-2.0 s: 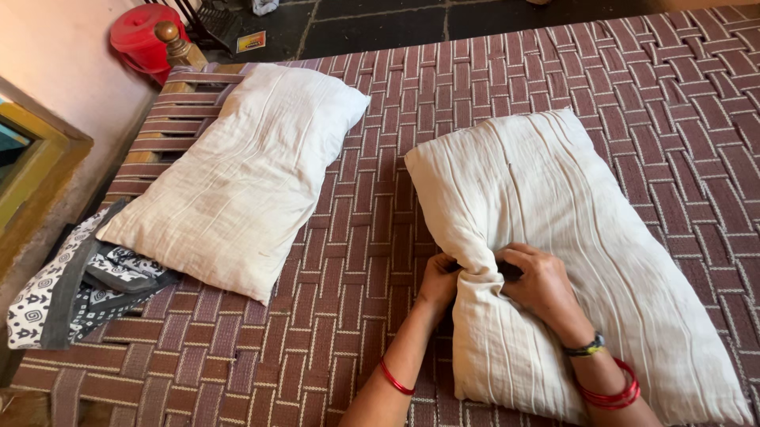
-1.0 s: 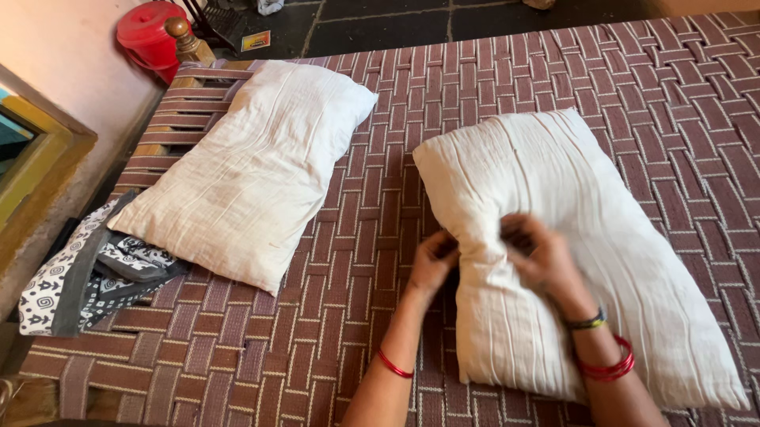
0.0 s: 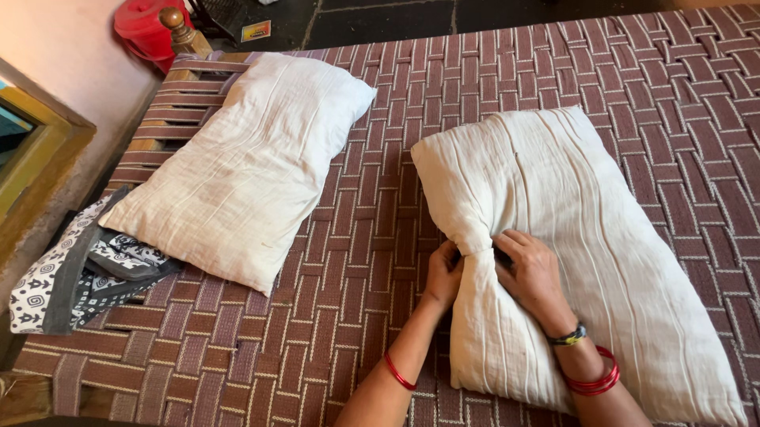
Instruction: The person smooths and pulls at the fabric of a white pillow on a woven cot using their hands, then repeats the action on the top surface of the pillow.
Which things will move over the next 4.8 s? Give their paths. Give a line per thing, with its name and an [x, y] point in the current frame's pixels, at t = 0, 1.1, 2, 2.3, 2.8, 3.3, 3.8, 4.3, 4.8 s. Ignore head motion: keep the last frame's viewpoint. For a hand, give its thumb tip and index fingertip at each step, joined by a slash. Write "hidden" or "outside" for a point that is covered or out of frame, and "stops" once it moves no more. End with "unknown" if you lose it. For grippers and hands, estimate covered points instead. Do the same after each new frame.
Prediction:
right hand: [492, 262]/[495, 239] [492, 257]/[495, 241] [494, 263]/[495, 240] [513, 244]/[521, 231] [493, 257]/[500, 240] [494, 256]/[495, 242] [526, 233]/[535, 230] [485, 262]/[487, 242] [494, 260]/[496, 236]

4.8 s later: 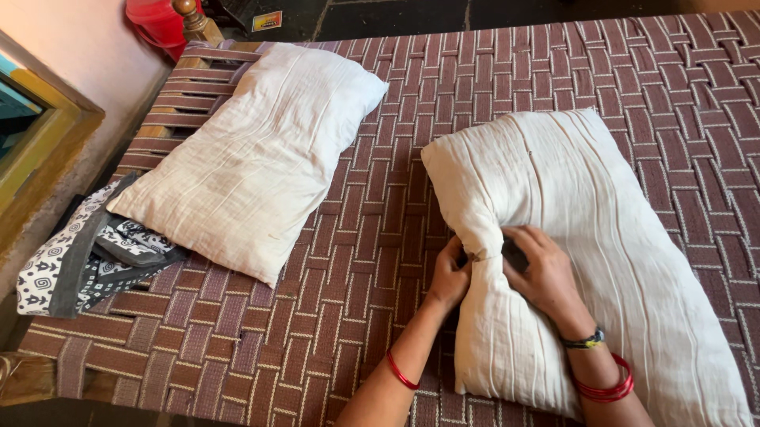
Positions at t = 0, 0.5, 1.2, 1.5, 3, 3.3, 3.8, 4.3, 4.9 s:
white pleated pillow: [577, 263] [581, 263] [564, 257] [532, 254] [543, 246] stops
left hand: [482, 254]/[479, 235] [476, 249]/[466, 236] [465, 241]/[476, 238] [461, 243]/[471, 239] [456, 240]/[461, 234] [454, 239]/[458, 231] [453, 240]/[456, 231] [459, 242]/[462, 232] [463, 236]/[465, 232]
right hand: [503, 259]/[506, 235] [552, 230]/[562, 230] [521, 237]/[526, 224] [457, 242]/[462, 232] [475, 253]/[482, 237] [515, 222]/[528, 214] [479, 240]/[495, 225] [480, 241]/[493, 226] [474, 247]/[482, 231]

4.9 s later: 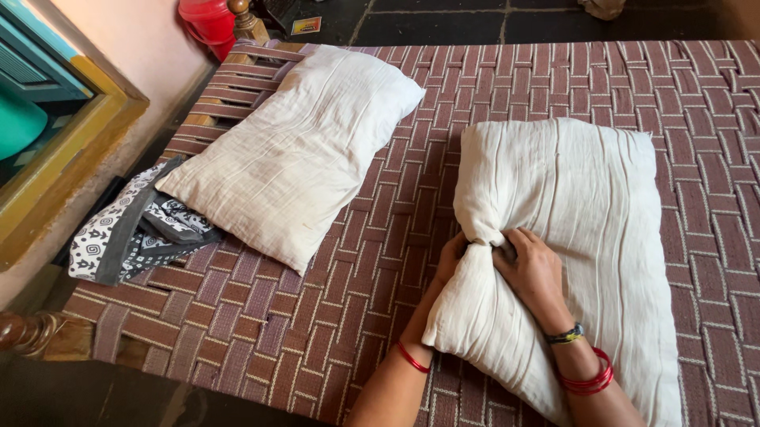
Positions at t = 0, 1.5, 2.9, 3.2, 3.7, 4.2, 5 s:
left hand: [484, 241]/[486, 238] [482, 245]/[483, 238] [476, 245]/[479, 237] [483, 247]/[486, 237] [482, 250]/[485, 236] [482, 247]/[482, 233] [474, 238]/[454, 234]
right hand: [496, 251]/[504, 236] [504, 249]/[509, 234] [508, 245]/[514, 231] [497, 248]/[509, 233] [503, 251]/[512, 235] [500, 255]/[513, 236] [525, 236]/[536, 225]

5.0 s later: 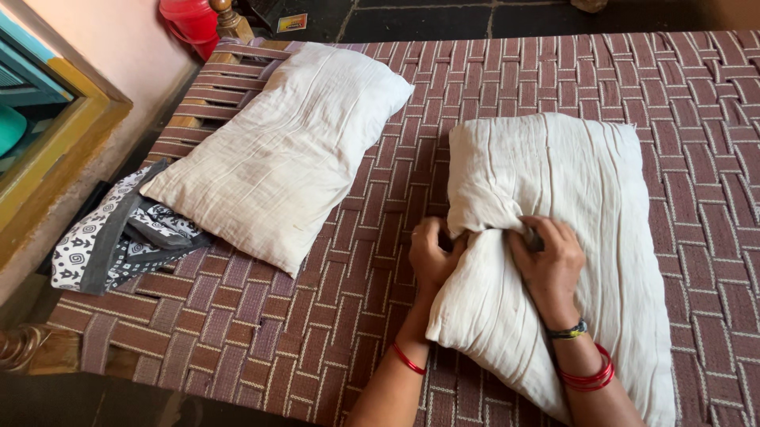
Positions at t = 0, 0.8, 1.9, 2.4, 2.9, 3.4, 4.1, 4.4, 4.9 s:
left hand: [465, 235]/[445, 232] [479, 251]/[479, 241] [472, 241]/[470, 227] [471, 243]/[476, 233] [477, 244]/[478, 233] [459, 239]/[466, 229] [445, 231]/[449, 224] [477, 256]/[478, 244] [461, 234]/[456, 216]
right hand: [515, 232]/[525, 221] [498, 239]/[499, 233] [525, 229]/[536, 228] [491, 251]/[488, 237] [504, 254]/[503, 232] [519, 235]/[523, 220] [532, 225]/[545, 225] [493, 268]/[500, 244] [498, 251]/[495, 238]

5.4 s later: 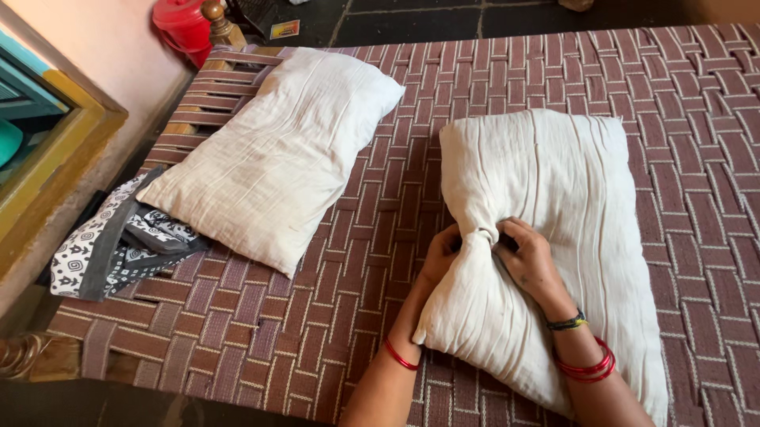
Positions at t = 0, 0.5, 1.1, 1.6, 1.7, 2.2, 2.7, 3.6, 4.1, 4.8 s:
left hand: [477, 246]/[479, 230] [437, 224]/[439, 217] [475, 243]/[477, 226] [467, 237]/[465, 216] [478, 248]/[480, 229] [451, 227]/[447, 217] [449, 230]/[446, 222] [452, 229]/[451, 221] [473, 245]/[476, 231] [476, 243]/[473, 228]
right hand: [494, 246]/[496, 229] [485, 256]/[480, 254] [491, 248]/[494, 238] [498, 238]/[492, 237] [496, 236]/[504, 226] [489, 249]/[475, 240] [486, 260]/[474, 249] [491, 251]/[480, 244] [485, 245]/[486, 243] [486, 247]/[488, 242]

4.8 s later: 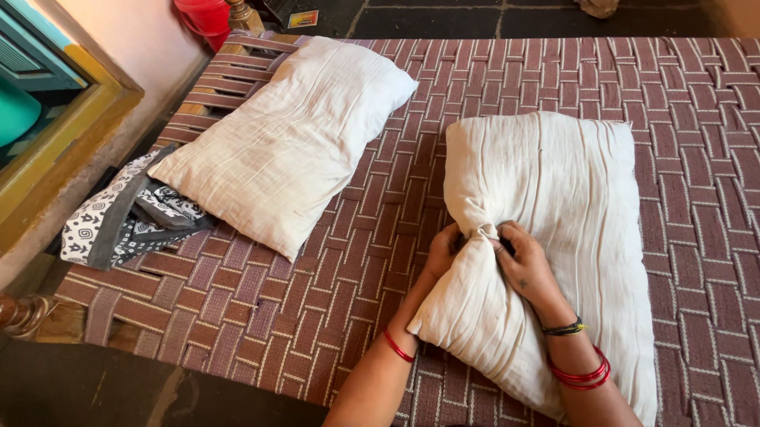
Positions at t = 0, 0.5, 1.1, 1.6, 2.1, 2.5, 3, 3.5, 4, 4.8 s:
left hand: [480, 239]/[479, 224] [463, 226]/[460, 212] [464, 239]/[466, 229] [474, 246]/[479, 229] [455, 225]/[453, 216] [473, 241]/[477, 231] [470, 240]/[472, 224] [447, 225]/[446, 214] [463, 227]/[461, 217] [474, 241]/[478, 228]

